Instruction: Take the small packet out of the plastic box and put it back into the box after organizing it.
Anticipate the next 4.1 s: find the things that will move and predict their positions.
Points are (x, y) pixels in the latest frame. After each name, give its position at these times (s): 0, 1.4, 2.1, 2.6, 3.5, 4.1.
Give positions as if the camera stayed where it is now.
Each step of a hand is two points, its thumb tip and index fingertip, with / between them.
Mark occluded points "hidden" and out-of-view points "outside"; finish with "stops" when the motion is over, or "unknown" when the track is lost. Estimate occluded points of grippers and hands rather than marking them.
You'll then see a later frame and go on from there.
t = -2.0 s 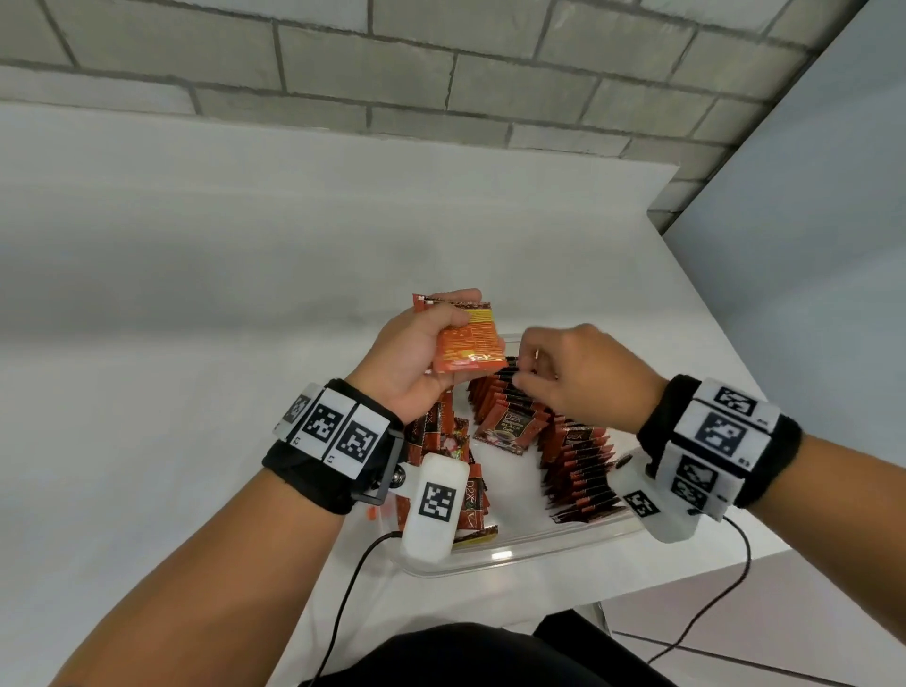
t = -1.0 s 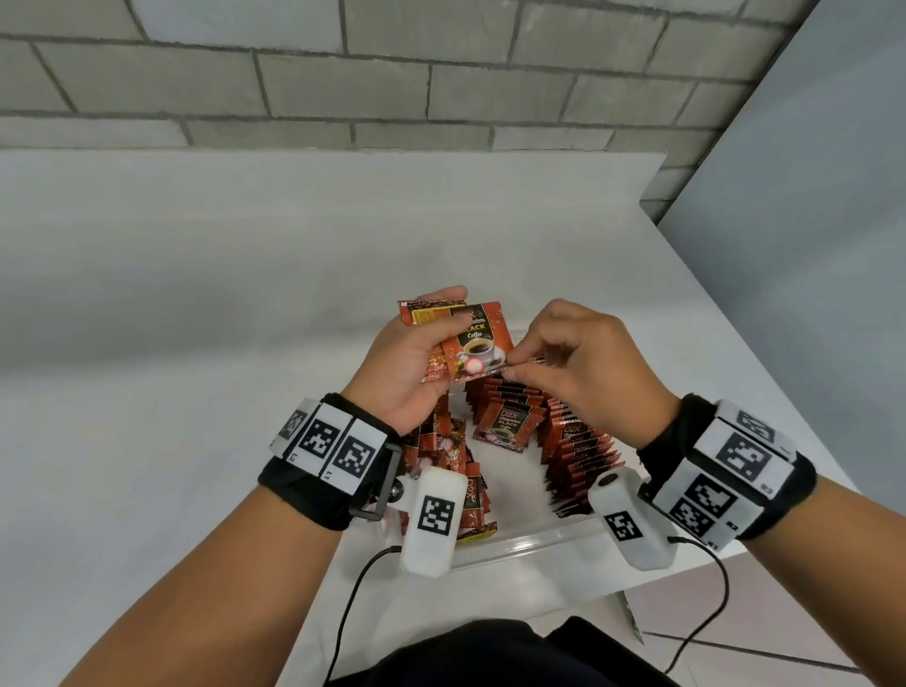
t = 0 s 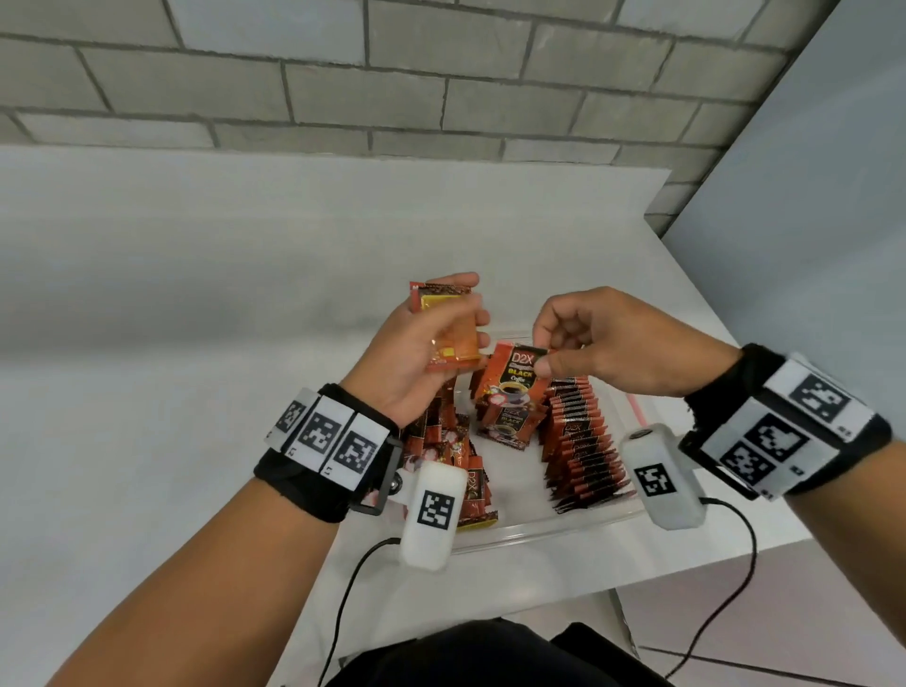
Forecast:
small bunch of orange coffee packets: (447, 326) (418, 329) (450, 337) (469, 336) (452, 334) (445, 330)
orange coffee packet: (512, 380) (505, 420) (513, 422) (513, 422) (513, 422) hidden
orange coffee packet: (452, 330) (419, 333) (453, 336) (519, 314) (524, 360) (514, 431)
left hand: (482, 301)/(485, 278) (439, 301)/(449, 277) (462, 324)/(475, 299) (505, 309)/(514, 310) (493, 316)/(491, 306) (469, 303)/(474, 298)
right hand: (528, 372)/(534, 357) (533, 410)/(544, 406) (518, 397)/(531, 385) (536, 309)/(547, 305) (537, 357)/(533, 351) (531, 420)/(529, 419)

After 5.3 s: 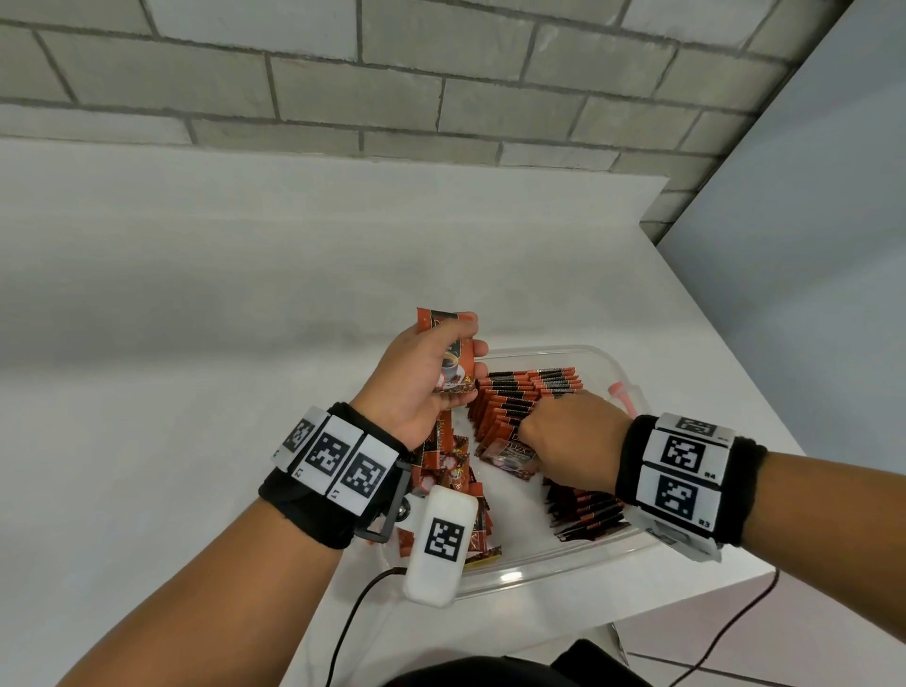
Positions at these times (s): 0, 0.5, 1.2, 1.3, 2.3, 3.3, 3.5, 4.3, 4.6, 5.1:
small bunch of orange coffee packets: (452, 350) (447, 354) (501, 366) (514, 384) (507, 448) (520, 453) stops
left hand: (474, 321)/(482, 315) (468, 333)/(476, 322) (494, 324)/(503, 340) (479, 317)/(485, 338) (487, 351)/(492, 365) (402, 317)/(419, 324) (346, 362)/(350, 360) (377, 395)/(381, 389) stops
right hand: (537, 441)/(543, 448) (522, 453)/(546, 441) (522, 361)/(521, 344) (532, 384)/(536, 375) (532, 440)/(543, 444) (497, 436)/(516, 435) (469, 484)/(488, 472) (385, 447)/(412, 410) (407, 445)/(422, 398) (380, 443)/(407, 435)

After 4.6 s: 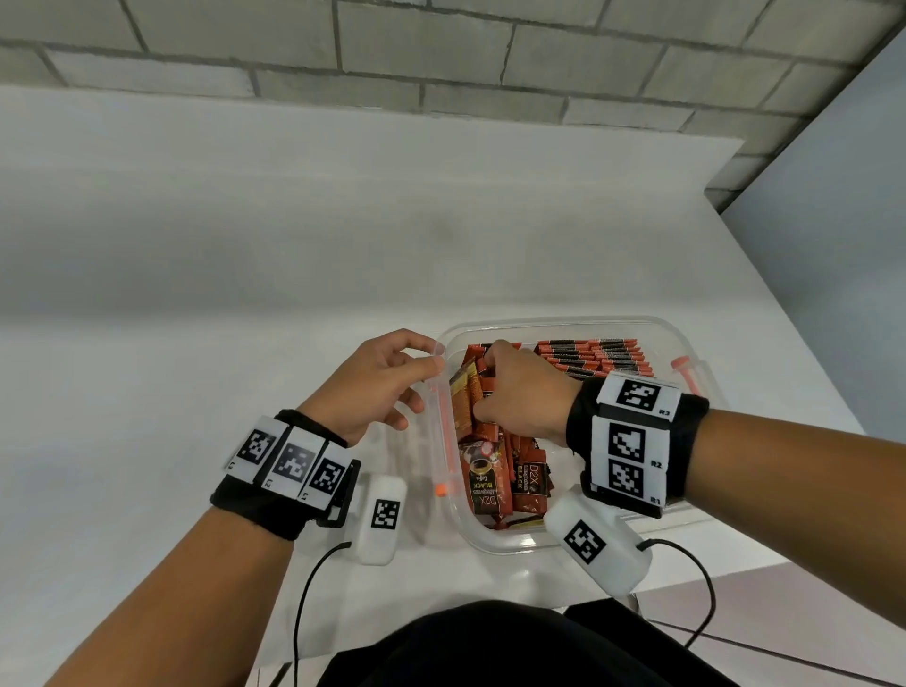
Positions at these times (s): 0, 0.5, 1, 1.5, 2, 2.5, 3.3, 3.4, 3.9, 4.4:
thick stack of orange coffee packets: (476, 404) (478, 407) (479, 406) (497, 407) (569, 293) (579, 298) (555, 325) (558, 317) (566, 309) (577, 315)
left hand: (443, 356)/(446, 350) (443, 356)/(446, 350) (442, 357)/(447, 352) (435, 347)/(436, 341) (577, 311)/(550, 277) (563, 313)/(557, 291) (573, 310)/(603, 301) (572, 307)/(605, 294) (597, 327)/(588, 287) (588, 302)/(592, 290)
right hand: (470, 406)/(483, 362) (445, 403)/(468, 397) (452, 408)/(467, 390) (500, 410)/(490, 363) (594, 277)/(596, 223) (629, 297)/(638, 253) (577, 324)/(579, 249) (583, 306)/(590, 236) (610, 308)/(602, 284) (628, 318)/(613, 289)

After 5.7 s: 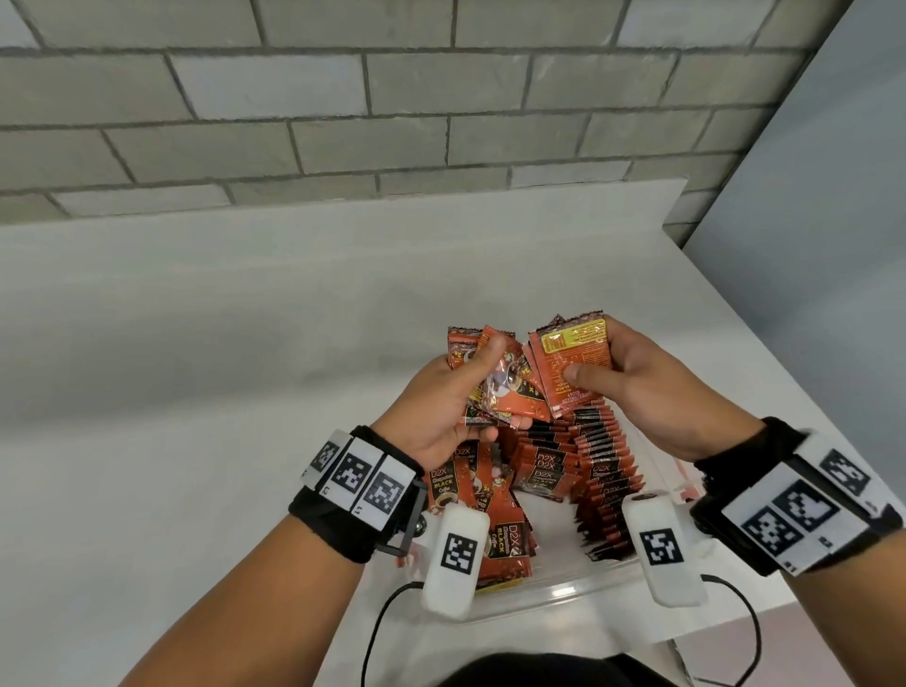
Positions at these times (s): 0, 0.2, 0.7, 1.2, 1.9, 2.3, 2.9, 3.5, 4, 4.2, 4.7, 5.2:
thick stack of orange coffee packets: (527, 371) (526, 372) (532, 369) (538, 365) (547, 361) (532, 370) (532, 376) (536, 373) (527, 382) (528, 386) (525, 398) (494, 384)
orange coffee packet: hidden hidden hidden hidden hidden hidden hidden hidden hidden hidden (547, 400) (520, 388)
left hand: (506, 336)/(524, 359) (506, 330)/(530, 355) (511, 360)/(518, 342) (514, 365)/(525, 352) (531, 334)/(559, 335) (554, 358)/(572, 343) (538, 336)/(568, 350) (528, 329)/(559, 333) (519, 327)/(561, 343) (546, 366)/(561, 362) (538, 377)/(549, 335) (516, 373)/(524, 325)
right hand: (560, 366)/(548, 337) (554, 371)/(544, 342) (575, 368)/(554, 346) (574, 370)/(553, 346) (567, 359)/(550, 330) (529, 371)/(515, 341) (501, 435)/(510, 287) (506, 431)/(517, 305) (496, 438)/(504, 325) (494, 440)/(505, 327) (551, 380)/(556, 325) (523, 429)/(521, 408)

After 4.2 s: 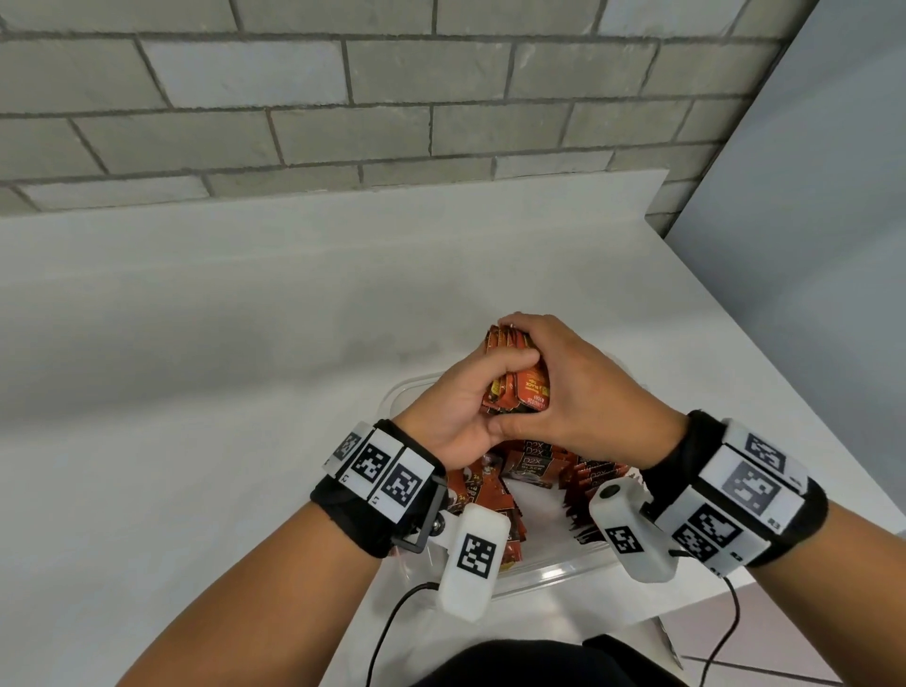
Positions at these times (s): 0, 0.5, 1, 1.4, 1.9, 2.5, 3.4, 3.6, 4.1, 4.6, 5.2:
thick stack of orange coffee packets: (515, 373) (513, 385) (481, 371) (481, 372) (440, 353) (441, 354) (442, 357) (438, 355) (425, 355) (362, 369) (366, 367)
orange coffee packet: hidden (534, 386) (507, 374) (522, 375) (536, 470) (525, 474) (528, 473) (514, 478) hidden hidden hidden
orange coffee packet: hidden hidden hidden hidden (439, 360) (437, 361) (438, 364) (433, 362) (421, 363) (357, 372) (358, 370)
left hand: (532, 353)/(548, 348) (525, 363)/(536, 322) (503, 360)/(510, 313) (502, 374)/(514, 329) (450, 331)/(451, 317) (449, 332)/(451, 316) (451, 332)/(453, 316) (446, 331)/(448, 317) (438, 329)/(442, 319) (367, 343)/(375, 330) (368, 339)/(375, 329)
right hand: (483, 427)/(492, 315) (538, 366)/(542, 312) (511, 414)/(509, 395) (539, 370)/(528, 333) (552, 468)/(557, 464) (555, 458)/(566, 462) (544, 457)/(547, 444) (508, 474)/(529, 477) (461, 495)/(489, 485) (474, 514)/(474, 502) (481, 489)/(471, 493)

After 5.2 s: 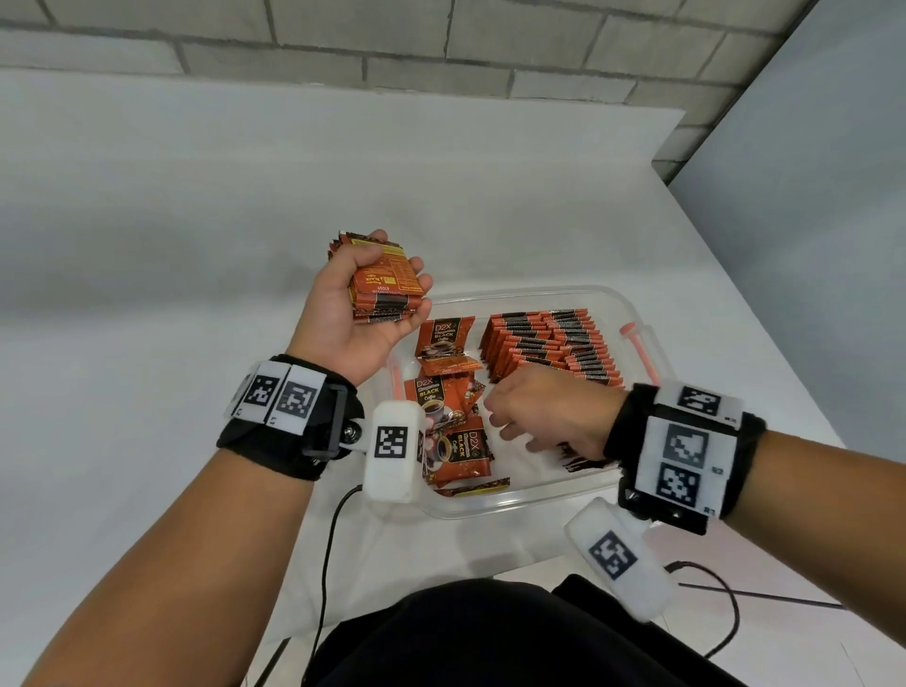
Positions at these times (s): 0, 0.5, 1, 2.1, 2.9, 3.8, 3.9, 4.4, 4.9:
thick stack of orange coffee packets: (381, 278) (498, 289) (512, 294) (447, 262) (445, 261) (513, 295) (512, 291) (491, 279) (468, 273)
orange coffee packet: (385, 272) (521, 288) (580, 266) (542, 403) (534, 403) (549, 405) stops
orange coffee packet: hidden hidden (518, 302) (454, 269) (452, 269) (524, 302) (531, 292) (545, 296) (567, 311)
left hand: (386, 247)/(392, 237) (526, 280)/(535, 258) (538, 242)/(542, 257) (476, 237)/(476, 233) (470, 234)/(472, 229) (540, 269)/(550, 265) (540, 281)/(545, 261) (530, 291)/(535, 251) (503, 265)/(499, 251)
right hand: (491, 411)/(478, 415) (539, 288)/(534, 233) (573, 286)/(586, 272) (557, 404)/(563, 401) (563, 383)/(564, 391) (545, 282)/(554, 241) (553, 266)/(572, 236) (565, 283)/(555, 240) (589, 302)/(587, 285)

